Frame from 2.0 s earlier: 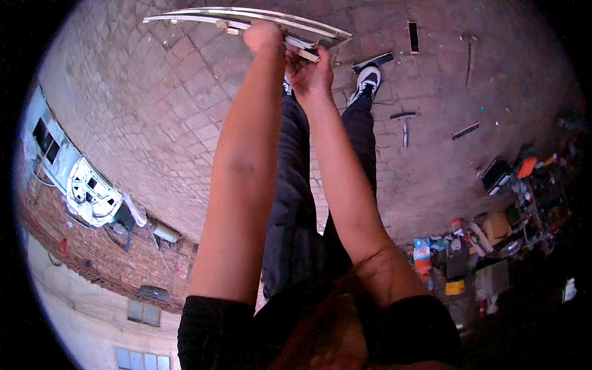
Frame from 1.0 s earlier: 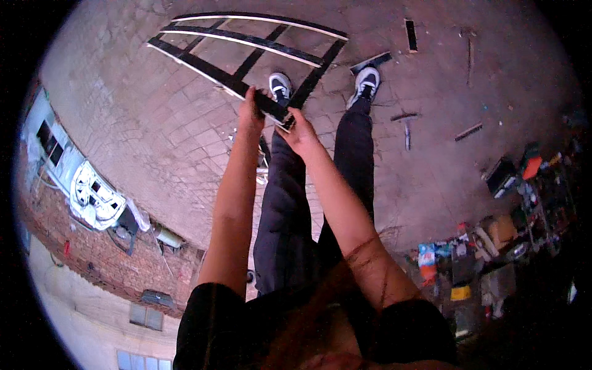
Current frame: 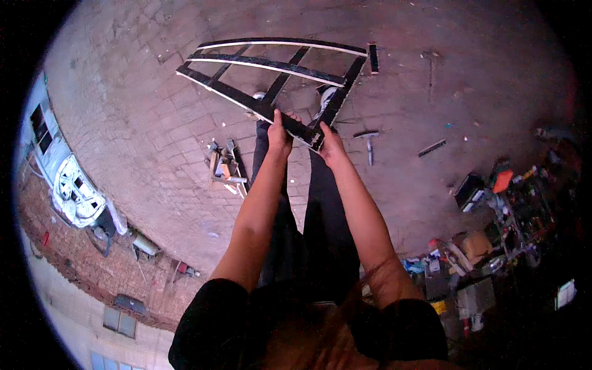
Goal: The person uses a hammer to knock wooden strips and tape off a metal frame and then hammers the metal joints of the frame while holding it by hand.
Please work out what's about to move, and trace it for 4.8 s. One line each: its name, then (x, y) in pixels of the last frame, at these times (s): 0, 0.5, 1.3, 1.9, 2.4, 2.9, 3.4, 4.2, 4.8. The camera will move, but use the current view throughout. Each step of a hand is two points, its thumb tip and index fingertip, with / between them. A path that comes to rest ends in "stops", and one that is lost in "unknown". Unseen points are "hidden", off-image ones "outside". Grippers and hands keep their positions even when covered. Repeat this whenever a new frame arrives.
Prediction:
black ladder-like slatted frame: (280, 71) (284, 60) (291, 72) (291, 77) (293, 74) (299, 78) (301, 82) (294, 73) (294, 73)
wooden-handled claw hammer: (431, 72) (431, 72) (431, 72) (429, 77) (424, 68) (396, 85) (354, 139) (371, 120) (408, 77)
black wooden strip with end block: (341, 94) (351, 79) (331, 94) (319, 93) (338, 96) (348, 96) (347, 106) (353, 96) (352, 98)
left hand: (275, 110)/(289, 112) (289, 105)/(305, 105) (286, 118)/(290, 124) (283, 124)/(289, 132) (296, 121)/(298, 127) (297, 120)/(308, 118) (301, 117)/(312, 118) (309, 110)/(318, 112) (302, 107)/(314, 109)
right hand: (322, 123)/(317, 125) (336, 110)/(331, 116) (403, 102)/(403, 107) (420, 91)/(428, 91) (424, 68)/(421, 71) (404, 101)/(402, 113) (367, 143)/(369, 157) (382, 136)/(380, 150) (400, 87)/(393, 90)

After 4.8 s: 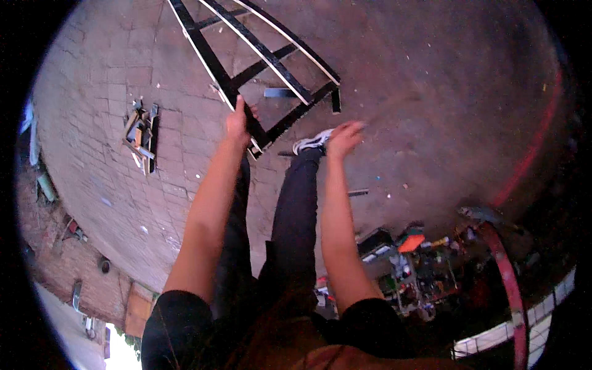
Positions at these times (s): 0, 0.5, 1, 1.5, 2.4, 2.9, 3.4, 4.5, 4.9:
black ladder-like slatted frame: (254, 55) (255, 52) (264, 55) (276, 64) (229, 69) (247, 65) (251, 63) (252, 64) (273, 65)
wooden-handled claw hammer: (377, 115) (414, 110) (397, 125) (422, 96) stops
black wooden strip with end block: (300, 111) (302, 99) (299, 121) (330, 137) (469, 209) (438, 224) (426, 162) outside outside
left hand: (241, 96)/(252, 106) (242, 97)/(251, 107) (239, 87)/(245, 98) (201, 113)/(214, 127) (182, 121)/(189, 135) (230, 99)/(233, 111) (255, 117)/(261, 128) (269, 129)/(275, 143) (265, 141)/(268, 152)
right hand: (362, 121)/(350, 122) (408, 117)/(388, 120) (386, 146)/(394, 152) (297, 142)/(293, 140) (452, 198)/(454, 202) (406, 191)/(398, 195) (404, 125)/(395, 129) (331, 144)/(344, 138) (318, 149)/(339, 132)

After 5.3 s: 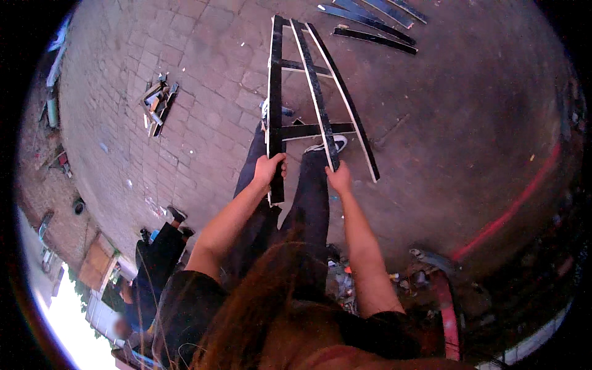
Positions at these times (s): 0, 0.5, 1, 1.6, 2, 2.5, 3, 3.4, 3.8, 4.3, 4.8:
black ladder-like slatted frame: (314, 92) (304, 93) (312, 128) (331, 105) (319, 100) (319, 111) (316, 107) (316, 102) (317, 102) (313, 109) (313, 115)
wooden-handled claw hammer: (391, 131) (391, 131) (391, 131) (391, 131) (391, 131) (391, 131) (392, 167) (380, 174) (367, 171) (351, 172) (408, 169)
left hand: (284, 154)/(283, 161) (287, 148)/(287, 152) (296, 153)/(297, 159) (322, 152)/(320, 157) (310, 159)/(310, 164) (319, 164)/(321, 171) (318, 164)/(319, 169) (321, 159)/(322, 165) (331, 157)/(332, 162) (324, 160)/(326, 165) (323, 161)/(324, 167)
right hand: (325, 168)/(337, 162) (341, 170)/(354, 161) (303, 360)/(298, 340) (357, 194)/(354, 195) (392, 153)/(395, 151) (405, 133)/(406, 128) (393, 176)/(397, 173) (377, 177)/(372, 183) (363, 176)/(357, 182) (351, 176)/(345, 183) (386, 174)/(374, 168)

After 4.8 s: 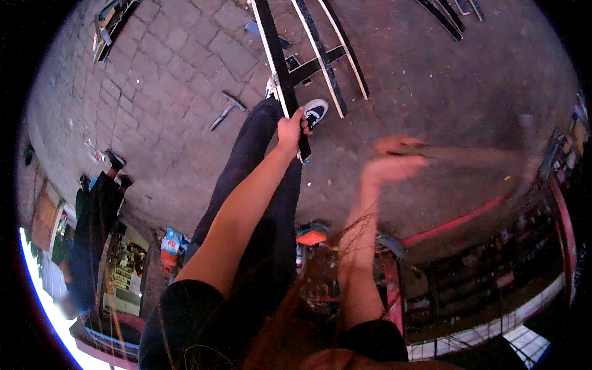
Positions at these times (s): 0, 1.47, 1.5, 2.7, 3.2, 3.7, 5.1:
black ladder-like slatted frame: (310, 42) (303, 46) (302, 46) (304, 44) (297, 42) (298, 44) (289, 29)
wooden-handled claw hammer: (453, 154) (486, 160) (486, 158) (340, 92) (330, 93) (337, 88) (358, 65)
left hand: (304, 109)/(304, 119) (276, 107)/(274, 117) (276, 107)/(273, 117) (273, 102)/(276, 112) (241, 99)/(244, 106) (305, 96)/(308, 99) (312, 83)/(323, 93)
right hand: (416, 151)/(392, 138) (472, 169)/(450, 136) (460, 160)/(438, 131) (326, 104)/(328, 105) (317, 105)/(316, 106) (316, 109)/(318, 109) (336, 93)/(341, 91)

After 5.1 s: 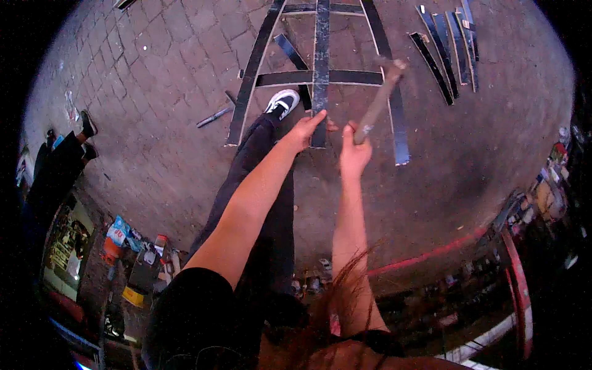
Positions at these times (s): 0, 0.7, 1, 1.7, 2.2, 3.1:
wooden-handled claw hammer: (374, 109) (343, 116) (350, 120) (364, 128) (395, 147) (450, 66)
left hand: (324, 112)/(329, 124) (246, 112)/(237, 117) (266, 114)/(270, 126) (292, 124)/(287, 134) (288, 124)/(283, 133) (286, 129)/(280, 138)
right hand: (348, 128)/(351, 127) (323, 136)/(324, 142) (333, 139)/(339, 141) (351, 134)/(345, 145) (382, 150)/(372, 159) (450, 70)/(426, 68)

